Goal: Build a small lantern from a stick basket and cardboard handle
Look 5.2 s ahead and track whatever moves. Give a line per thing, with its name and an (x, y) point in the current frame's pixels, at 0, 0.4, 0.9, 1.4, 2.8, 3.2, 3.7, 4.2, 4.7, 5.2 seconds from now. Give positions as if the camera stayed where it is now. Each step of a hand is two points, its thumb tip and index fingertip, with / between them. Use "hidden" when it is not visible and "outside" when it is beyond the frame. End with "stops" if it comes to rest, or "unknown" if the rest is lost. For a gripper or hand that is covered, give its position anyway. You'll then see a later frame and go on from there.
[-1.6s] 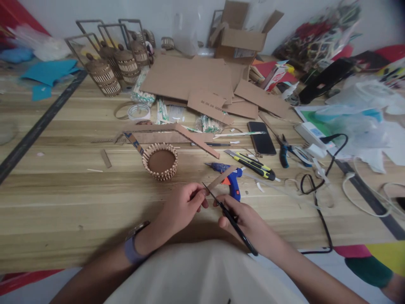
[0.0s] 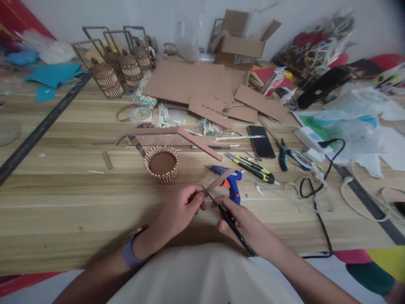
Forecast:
black-handled scissors: (227, 218) (227, 219) (251, 189) (236, 138) (209, 170) (213, 173) (223, 145) (217, 139) stops
short cardboard strip: (219, 181) (207, 175) (187, 164) (187, 160) (178, 153) (186, 162) (190, 165) (190, 165) (189, 163) (195, 145)
stick basket with cardboard handle: (163, 176) (163, 176) (163, 176) (163, 176) (159, 168) (158, 168) (158, 167) (158, 166) (157, 166) (158, 172)
round stick basket tier: (162, 163) (162, 163) (162, 163) (162, 163) (158, 156) (158, 156) (158, 155) (158, 154) (157, 155) (158, 159)
left hand: (203, 193)/(206, 205) (201, 192)/(202, 201) (192, 181)/(188, 185) (184, 169)/(184, 176) (174, 164)/(176, 171) (171, 164)/(172, 161) (171, 168)/(172, 162) (169, 168)/(170, 167) (169, 169)/(170, 165) (165, 173)/(136, 150)
right hand: (213, 222)/(212, 211) (211, 223)/(212, 211) (229, 183)/(229, 182) (214, 146)/(217, 137) (194, 174)/(197, 161) (196, 171)/(199, 163) (214, 146)/(214, 134) (217, 141)/(213, 136) (199, 159)/(197, 164) (190, 144)/(192, 142)

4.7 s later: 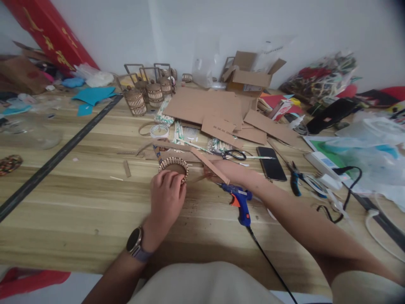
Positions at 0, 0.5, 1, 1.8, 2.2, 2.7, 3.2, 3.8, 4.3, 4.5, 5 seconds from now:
short cardboard strip: (201, 177) (208, 162) (202, 178) (207, 171) (200, 169) (198, 169) (193, 166) (195, 171) (207, 161) (212, 157) (224, 146)
round stick basket tier: (173, 167) (174, 171) (174, 171) (176, 172) (177, 172) (174, 169) (174, 169) (175, 168) (195, 160) (201, 158) (189, 142)
left hand: (182, 182)/(184, 178) (178, 185)/(156, 162) (180, 189)/(164, 163) unknown
right hand: (210, 175)/(208, 179) (203, 161)/(205, 159) (182, 168)/(185, 166) (203, 154)/(197, 161) (198, 163)/(192, 163) (197, 164)/(192, 167) (192, 165)/(185, 165) (187, 176)/(184, 176) (208, 166)/(201, 166) (210, 163)/(208, 164) (214, 155)/(213, 157)

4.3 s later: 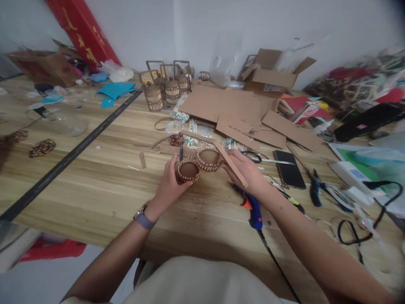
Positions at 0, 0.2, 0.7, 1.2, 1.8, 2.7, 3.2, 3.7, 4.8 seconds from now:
short cardboard strip: (223, 159) (228, 155) (241, 146) (239, 151) (240, 187) (243, 235) (216, 213) stops
blue hot glue gun: (252, 205) (252, 205) (252, 205) (252, 205) (252, 205) (252, 205) (252, 205) hidden (196, 156)
stick basket with cardboard handle: (188, 171) (189, 171) (190, 168) (186, 169) (189, 172) (199, 178) stops
round stick basket tier: (209, 157) (215, 157) (203, 140) stops
left hand: (193, 180)/(178, 154) (195, 179)/(189, 162) (194, 179)/(195, 172) (187, 178)/(188, 180) (191, 183)/(192, 186) (198, 191)/(200, 188) (198, 191)/(202, 190) (200, 194)/(202, 191) (204, 191)/(200, 194)
right hand: (222, 164)/(215, 164) (224, 161)/(221, 163) (229, 154)/(228, 156) (227, 163)/(230, 167) (256, 193)/(246, 192) (248, 233)/(237, 221) (250, 214)/(252, 213) unknown

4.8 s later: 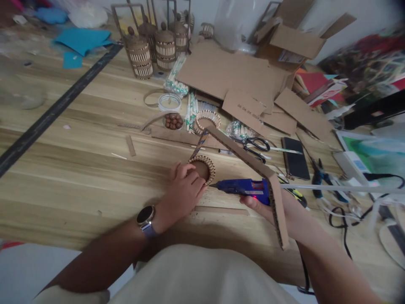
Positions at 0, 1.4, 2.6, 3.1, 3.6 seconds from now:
right hand: (242, 194)/(244, 201) (233, 194)/(241, 198) (233, 194)/(238, 196) stops

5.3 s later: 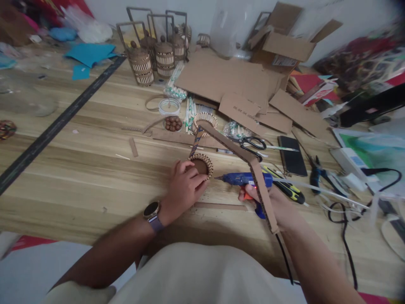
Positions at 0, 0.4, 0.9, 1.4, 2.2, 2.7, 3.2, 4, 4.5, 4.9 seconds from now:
short cardboard strip: (220, 206) (220, 206) (220, 206) (220, 206) (220, 206) (220, 206) (220, 206) (211, 205) (222, 175) (216, 165)
blue hot glue gun: (249, 182) (280, 179) (268, 182) (264, 183) (255, 182) stops
left hand: (207, 179)/(207, 180) (208, 180)/(207, 181) (207, 179)/(207, 181) (206, 179)/(205, 181) (204, 182)/(199, 186) unknown
right hand: (243, 185)/(243, 199) (275, 180)/(263, 191) (259, 187)/(264, 195) (252, 189)/(257, 195) (262, 178)/(267, 185) unknown

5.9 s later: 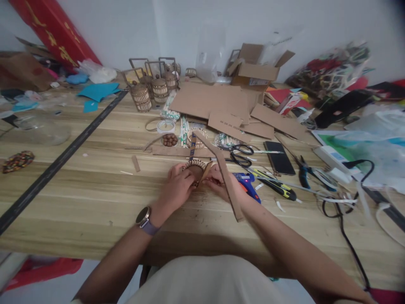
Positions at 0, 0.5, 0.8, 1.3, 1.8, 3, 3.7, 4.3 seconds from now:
short cardboard strip: (205, 172) (203, 172) (201, 171) (199, 168) (182, 170) (194, 168) (188, 154) (190, 155)
blue hot glue gun: (246, 182) (246, 182) (246, 182) (246, 182) (246, 182) (238, 189) (231, 192) (226, 192)
left hand: (193, 185)/(195, 184) (190, 181)/(196, 180) (193, 182)/(197, 179) (196, 181)/(196, 181) (189, 180)/(187, 180) (193, 181)/(190, 182) (183, 173)/(185, 179) (186, 178)/(187, 180)
right hand: (205, 180)/(204, 185) (202, 179)/(197, 179) (200, 179)/(196, 179) (205, 179)/(201, 180) (242, 193)/(237, 196) (233, 202)/(236, 201) (217, 198)/(219, 203) (212, 193)/(214, 199)

